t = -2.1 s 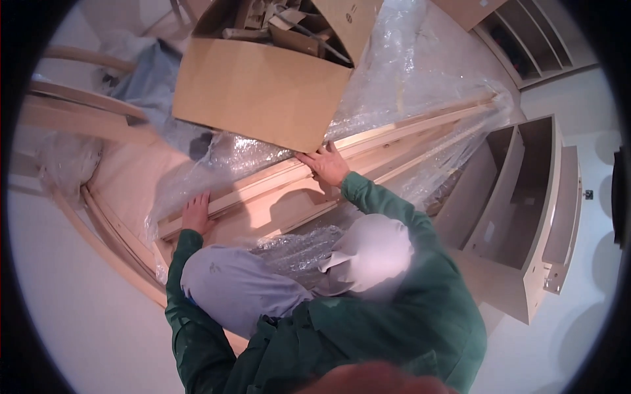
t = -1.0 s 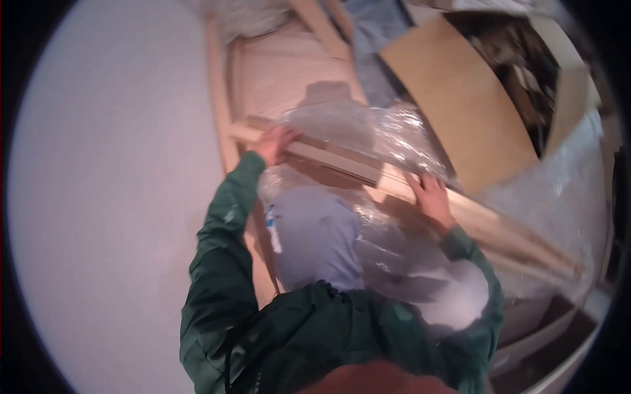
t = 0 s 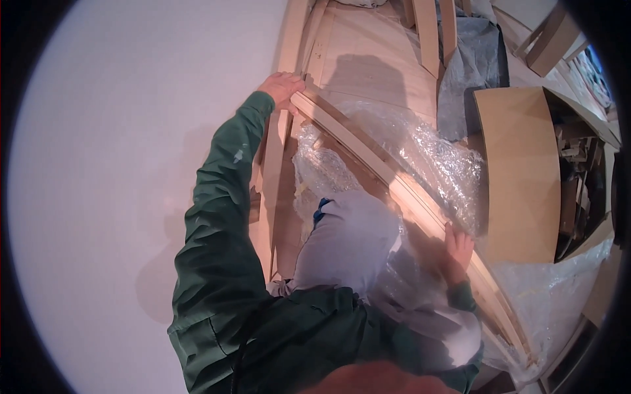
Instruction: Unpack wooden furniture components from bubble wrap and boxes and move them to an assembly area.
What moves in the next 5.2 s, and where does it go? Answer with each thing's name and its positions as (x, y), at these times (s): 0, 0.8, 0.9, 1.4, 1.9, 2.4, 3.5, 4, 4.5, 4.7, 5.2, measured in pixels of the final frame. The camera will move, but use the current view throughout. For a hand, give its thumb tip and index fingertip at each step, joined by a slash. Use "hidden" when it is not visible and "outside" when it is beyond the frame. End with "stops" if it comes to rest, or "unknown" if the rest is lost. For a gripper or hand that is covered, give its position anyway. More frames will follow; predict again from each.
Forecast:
long narrow wooden trim strip: (426, 205) (419, 206) (419, 206) (448, 219) (491, 272) (508, 273) (573, 260) (560, 249) (560, 263) (543, 261) (552, 194)
long wide laminated wooden board: (416, 215) (424, 216) (424, 216) (424, 216) (424, 216) (424, 216) (424, 216) (424, 216) (424, 216) (424, 216) (424, 200)
left hand: (295, 111)/(300, 90) (298, 118)/(307, 101) (301, 121)/(309, 102) (301, 79)/(315, 63) (279, 47)/(298, 30) (365, 46)/(401, 36) (331, 144)/(333, 144) (352, 165)/(365, 157) (400, 164)/(393, 168) (397, 161)/(394, 155) (380, 186)/(399, 157)
right hand: (435, 246)/(450, 224) (434, 246)/(448, 235) (436, 243)/(449, 235) (452, 244)/(469, 239) (487, 289)/(495, 285) (518, 309)/(536, 311) (587, 297)/(593, 267) (589, 298)/(599, 264) (598, 299)/(599, 278) (594, 299)/(588, 295) unknown

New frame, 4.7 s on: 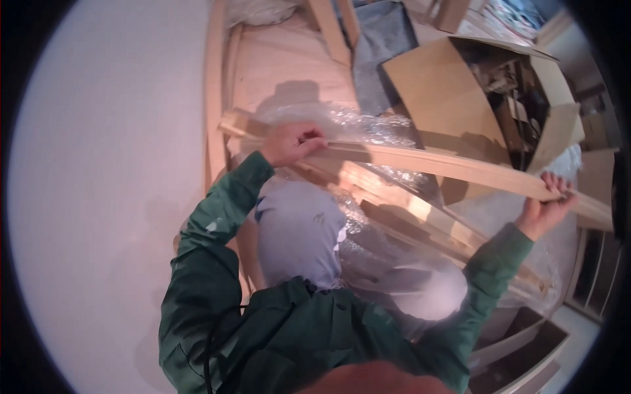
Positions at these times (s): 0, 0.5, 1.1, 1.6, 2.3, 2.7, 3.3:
long narrow wooden trim strip: (493, 175) (487, 123) (478, 115) (493, 146) (458, 150) (439, 147) (541, 121)
long wide laminated wooden board: (385, 192) (376, 183) (369, 187) (382, 196) (423, 216) (423, 216) (395, 209)
left hand: (320, 143)/(317, 140) (320, 176)/(329, 145) (316, 178)/(324, 157) (322, 176)/(328, 153) (337, 98)/(360, 75) (330, 88)/(353, 76) (309, 178)/(321, 157)
right hand: (574, 191)/(566, 191) (587, 205)/(581, 214) (583, 218)/(576, 224) (576, 216)/(572, 212) (502, 179)/(493, 171) (481, 197)/(489, 193) (546, 144)/(555, 140)

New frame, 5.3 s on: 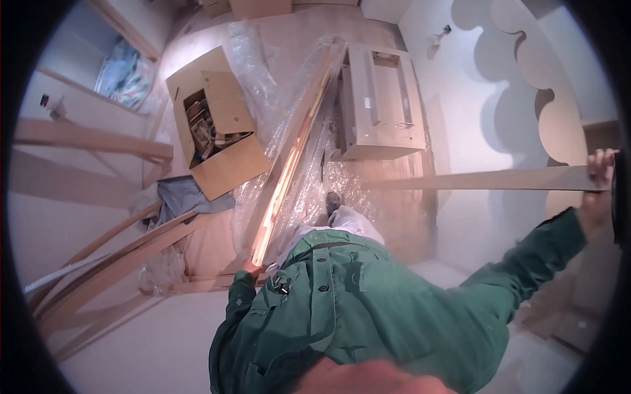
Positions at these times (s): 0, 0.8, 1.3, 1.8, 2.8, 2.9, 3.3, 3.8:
long narrow wooden trim strip: (562, 178) (512, 276) (503, 309) (488, 337) (494, 312) (495, 317) hidden hidden
long wide laminated wooden board: (278, 197) hidden hidden hidden (270, 211) (269, 210) (266, 215) (255, 169)

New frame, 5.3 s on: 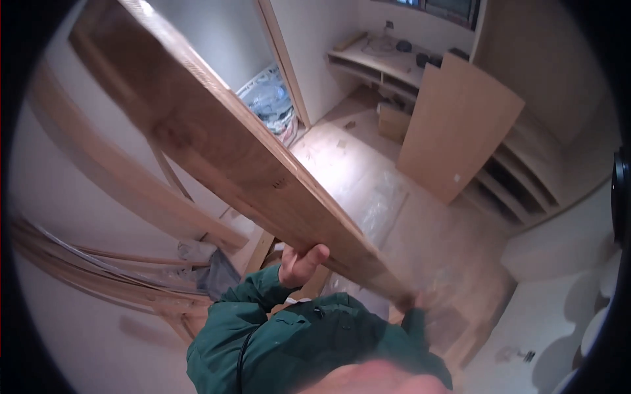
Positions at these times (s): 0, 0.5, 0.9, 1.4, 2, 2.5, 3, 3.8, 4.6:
long wide laminated wooden board: (291, 212) (283, 169) (265, 211) (269, 216) (286, 102) (284, 58) (243, 80) (251, 61) (277, 44)
left hand: (320, 252)/(326, 230) (250, 144)/(255, 126) (180, 202)/(188, 185) (128, 316)/(122, 308) (181, 238)/(176, 228) (214, 134)/(206, 136) (215, 93)/(215, 91) (235, 58)/(236, 58) (237, 64)/(235, 65)
right hand: (421, 288)/(406, 289) (426, 245)/(414, 247) (418, 203)/(408, 204) (314, 185)/(304, 194) (307, 77)/(296, 82) (316, 33)/(306, 35) (318, 19)/(312, 22) (328, 10)/(326, 10) (342, 16)/(332, 17)

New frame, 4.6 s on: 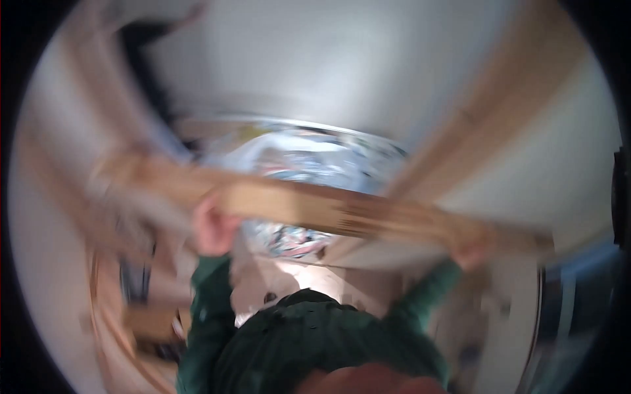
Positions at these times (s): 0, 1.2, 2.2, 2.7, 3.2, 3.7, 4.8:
long wide laminated wooden board: (330, 212) (400, 218) (365, 215) (289, 197) (294, 194) (300, 196) (304, 192)
left hand: (205, 206)/(214, 192) (180, 196)/(197, 176) (202, 202)/(189, 187) (203, 185)/(217, 166) stops
right hand: (488, 238)/(478, 221) (487, 232)/(483, 220) (465, 234)/(484, 233) (483, 231)/(487, 224) (489, 232)/(487, 216) (493, 229)/(494, 216) (491, 222)/(489, 212)

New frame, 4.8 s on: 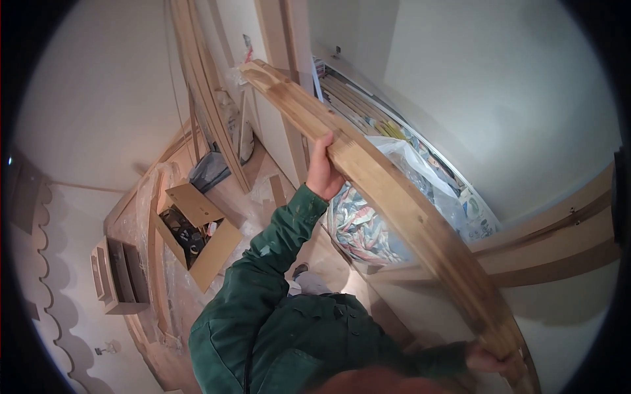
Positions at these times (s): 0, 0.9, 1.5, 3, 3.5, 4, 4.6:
long wide laminated wooden board: (404, 207) (359, 256) (370, 312) (266, 119) (258, 88) (269, 60) (267, 62)
left hand: (327, 133)/(350, 130) (292, 193)/(308, 194) (310, 238)/(326, 246) (238, 97)/(269, 92) (230, 86)/(259, 82) (242, 81)/(269, 79) (240, 80)/(276, 90)
right hand: (511, 362)/(518, 353) (490, 369)/(508, 351) outside/(465, 349) (575, 230)/(600, 221) (594, 230)/(607, 222) unknown

